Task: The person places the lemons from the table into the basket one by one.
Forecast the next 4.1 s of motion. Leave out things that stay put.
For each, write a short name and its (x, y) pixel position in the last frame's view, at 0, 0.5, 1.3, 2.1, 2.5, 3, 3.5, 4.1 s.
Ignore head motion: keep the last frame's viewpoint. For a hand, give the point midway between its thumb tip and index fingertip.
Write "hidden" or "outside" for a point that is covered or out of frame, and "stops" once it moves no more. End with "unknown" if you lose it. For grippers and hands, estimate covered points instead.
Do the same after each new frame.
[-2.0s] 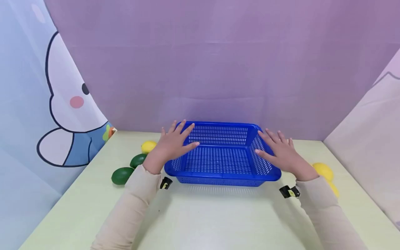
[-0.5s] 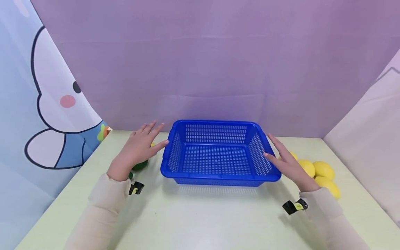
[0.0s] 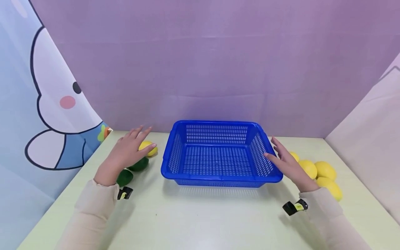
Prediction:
dark green lemon: (124, 178) (124, 178) (124, 178) (121, 178) (122, 177) (121, 177) (124, 170) (130, 162)
left hand: (152, 137) (144, 143) (129, 163) (122, 175) (122, 180) (122, 180) (125, 175) (130, 165)

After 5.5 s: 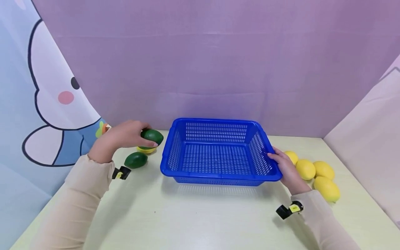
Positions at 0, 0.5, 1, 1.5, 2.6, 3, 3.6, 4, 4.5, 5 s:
dark green lemon: (151, 138) (159, 135) (169, 134) (179, 132) (188, 138) (190, 139) (192, 136) (195, 135) (197, 134) (201, 135)
left hand: (152, 142) (161, 139) (171, 137) (181, 135) (189, 140) (191, 142) (193, 140) (195, 138) (198, 137) (203, 138)

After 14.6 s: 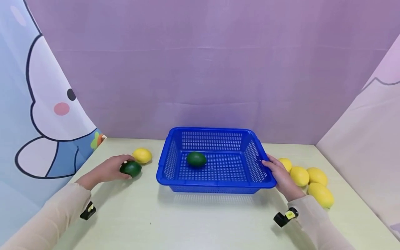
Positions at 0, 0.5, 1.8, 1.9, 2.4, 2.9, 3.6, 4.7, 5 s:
dark green lemon: (131, 169) (131, 167) (137, 153) (139, 152) (145, 150) (152, 149) (165, 147) (178, 136) (182, 133)
left hand: (132, 169) (132, 168) (139, 154) (140, 153) (146, 151) (154, 151) (167, 149) (179, 137) (183, 133)

